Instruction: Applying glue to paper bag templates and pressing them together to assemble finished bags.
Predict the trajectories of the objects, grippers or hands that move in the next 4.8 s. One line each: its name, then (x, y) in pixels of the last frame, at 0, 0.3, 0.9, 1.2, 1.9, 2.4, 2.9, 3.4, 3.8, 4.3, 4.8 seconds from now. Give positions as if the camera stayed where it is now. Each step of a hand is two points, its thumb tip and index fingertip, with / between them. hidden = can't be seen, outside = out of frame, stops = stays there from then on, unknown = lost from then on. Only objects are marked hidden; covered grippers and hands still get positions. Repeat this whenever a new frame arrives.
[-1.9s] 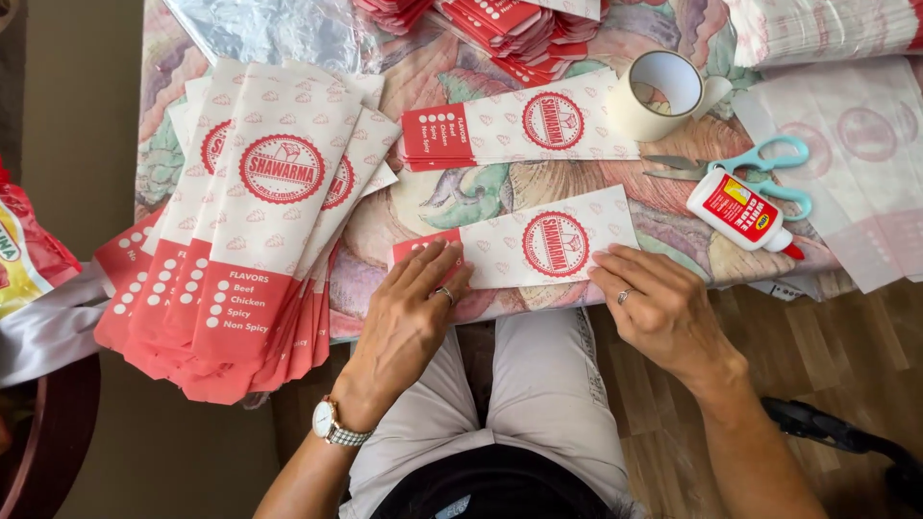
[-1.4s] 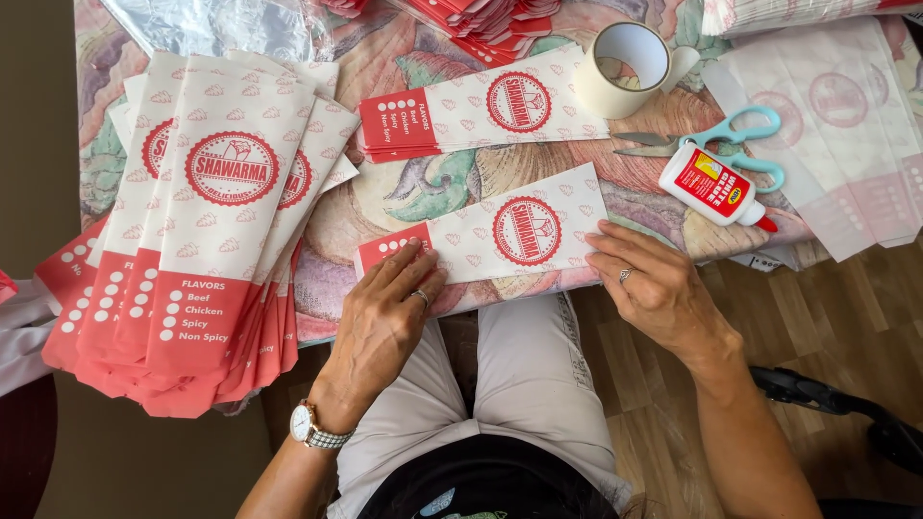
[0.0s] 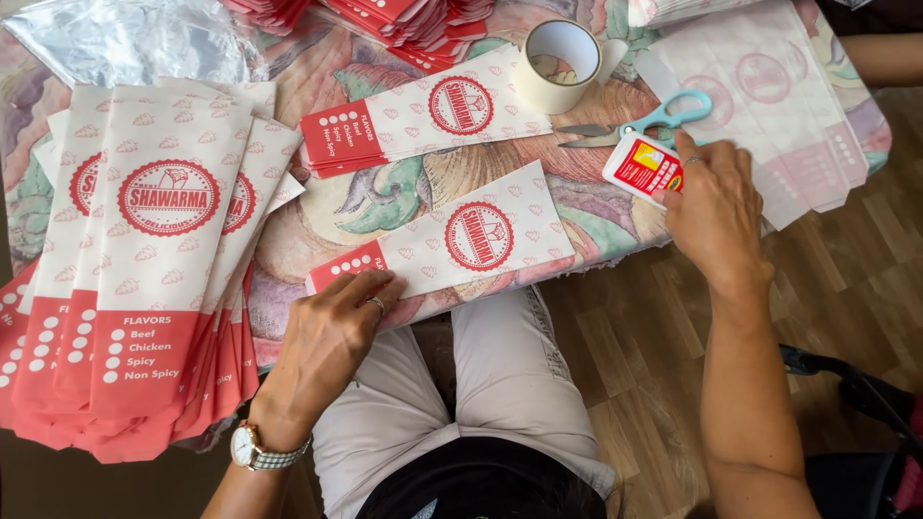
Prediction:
white glue bottle with red tip: (652, 172) (725, 174) (629, 170) (628, 177) (628, 177) (655, 168) (651, 233) (567, 256) (446, 286) (352, 308) (569, 277)
red and white shawarma paper bag: (444, 244) (447, 244) (441, 244) (436, 244) (440, 244) (435, 237) (442, 242) (440, 244) (422, 248) (432, 242) (422, 262)
left hand: (389, 308)/(397, 284) (381, 313)/(389, 294) (386, 308)/(389, 292) (390, 295)/(388, 305) (392, 296)/(388, 298) (375, 284)/(370, 278) (368, 277)/(357, 279) (363, 274)/(360, 271) (354, 274)/(355, 272) (357, 273)/(362, 272) (381, 310)/(381, 317)
right hand: (672, 195)/(683, 136) (690, 203)/(728, 175) (647, 189)/(643, 152) (550, 251)/(542, 253) (559, 240)/(558, 237) (649, 194)/(677, 157) (656, 244)/(700, 213) (566, 261)/(603, 239) (450, 289)/(482, 261) (370, 311)/(397, 276) (617, 264)/(591, 239)

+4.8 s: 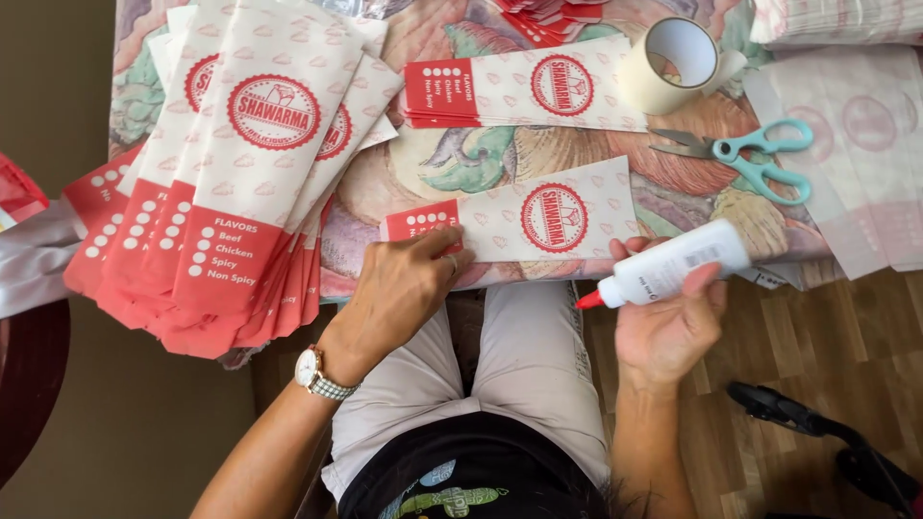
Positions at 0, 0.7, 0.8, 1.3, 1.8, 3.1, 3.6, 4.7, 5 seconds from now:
white glue bottle with red tip: (671, 267) (566, 297) (604, 300) (645, 297) (638, 298) (601, 230) (609, 226) (783, 229) (761, 201)
red and white shawarma paper bag: (513, 222) (545, 217) (539, 216) (537, 218) (525, 218) (531, 231) (511, 238) (313, 145) (330, 98)
left hand: (464, 260)/(460, 267) (476, 256)/(474, 261) (478, 253)/(473, 263) (453, 286)/(477, 247) (534, 293)/(524, 233) (505, 251)/(521, 199) (396, 271)/(379, 225) (167, 195)/(137, 194) (184, 188)/(149, 151)
right hand: (720, 265)/(692, 236) (585, 291)/(592, 249) (632, 294)/(633, 252) (671, 287)/(664, 246) (663, 288)/(654, 246) (641, 206)/(595, 179) (650, 197)/(599, 176) (821, 214)/(794, 190) (747, 197)/(788, 187)

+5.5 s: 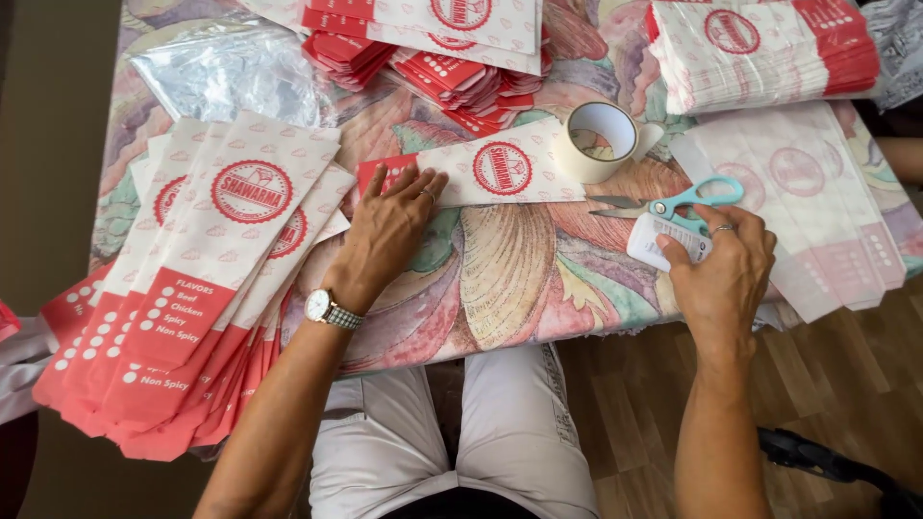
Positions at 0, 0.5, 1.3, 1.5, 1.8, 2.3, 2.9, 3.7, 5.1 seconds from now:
red and white shawarma paper bag: (470, 172) (458, 274) (455, 286) (455, 286) (455, 287) (457, 286) (451, 288) (461, 294) (473, 295)
left hand: (437, 205)/(440, 174) (423, 325)/(425, 308) (399, 328)/(406, 321) (399, 324)/(408, 319) (399, 325)/(408, 321) (405, 328)/(422, 324) (442, 328)/(427, 325) (446, 312)/(452, 261) (426, 343)/(429, 320)
right hand: (666, 244)/(699, 210) (591, 267)/(590, 264) (566, 307)/(563, 310) (566, 306)/(565, 310) (564, 305)/(563, 311) (558, 306)/(562, 304) (491, 313)/(483, 290) (574, 244)/(578, 234) (688, 277)/(697, 223)

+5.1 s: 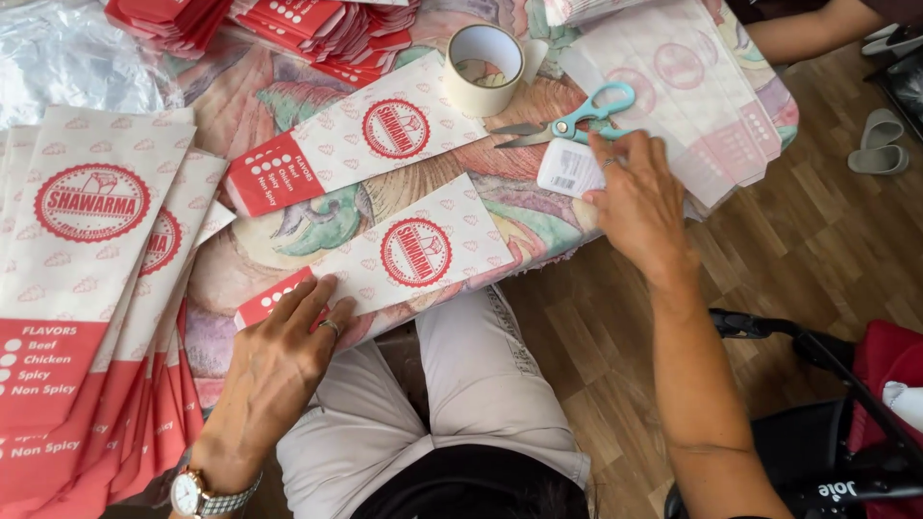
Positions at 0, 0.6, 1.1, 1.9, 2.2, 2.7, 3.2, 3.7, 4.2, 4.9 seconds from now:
white glue bottle with red tip: (574, 170) (658, 202) (565, 231) (352, 306) (287, 325) (451, 299) (526, 293) (583, 238) (568, 163) (550, 169)
red and white shawarma paper bag: (382, 265) (390, 264) (380, 256) (370, 237) (366, 237) (375, 271) (380, 268) (378, 269) (298, 269) (35, 307)
red and white shawarma paper bag: (361, 141) (361, 141) (361, 141) (361, 141) (361, 141) (361, 141) (361, 141) (361, 141) (361, 141) (374, 208)
left hand: (345, 329)/(342, 304) (332, 298)/(319, 297) (312, 282)/(304, 283) (299, 268)/(301, 271) (298, 268)/(301, 275) (361, 358)/(360, 319) (353, 339)/(361, 311) (345, 346)/(362, 312) (197, 358)/(194, 340) (84, 325)/(66, 310)
right hand: (597, 192)/(594, 136) (657, 213)/(675, 190) (547, 243)/(587, 207) (356, 321)/(378, 287) (288, 348)/(313, 304) (478, 296)/(469, 250) (544, 291)/(535, 245) (598, 226)/(588, 202) (528, 157)/(520, 122) (437, 187)/(426, 188)

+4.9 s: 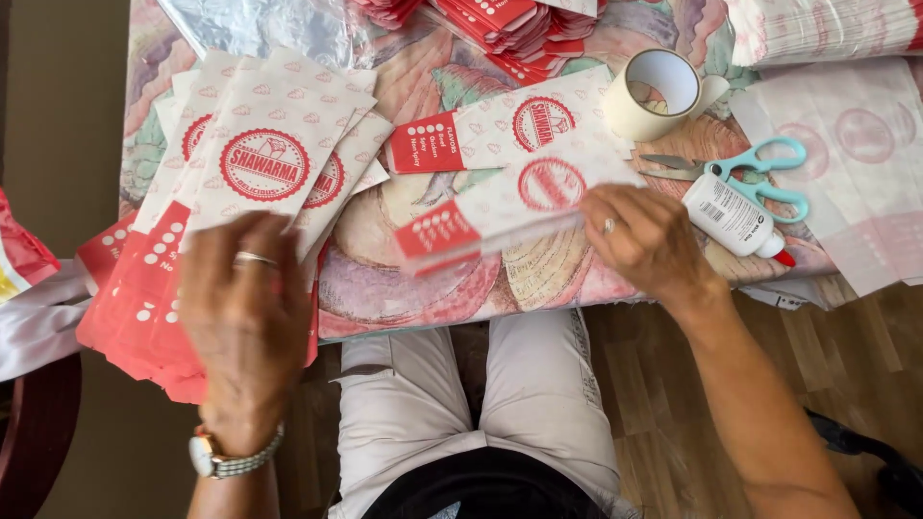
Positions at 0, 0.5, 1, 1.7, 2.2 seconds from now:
white glue bottle with red tip: (734, 218) (727, 201) (807, 216) (747, 285) (662, 282)
red and white shawarma paper bag: (516, 202) (510, 254) (507, 256) (513, 257) (516, 251)
left hand: (289, 233)/(285, 216) (490, 304)/(495, 279) (493, 308)/(492, 282) (488, 271)/(480, 274) (477, 245)/(474, 247)
right hand: (598, 201)/(590, 199) (729, 223)/(730, 206) (780, 236)/(836, 204) (750, 302)/(797, 284) (656, 291)/(696, 281)

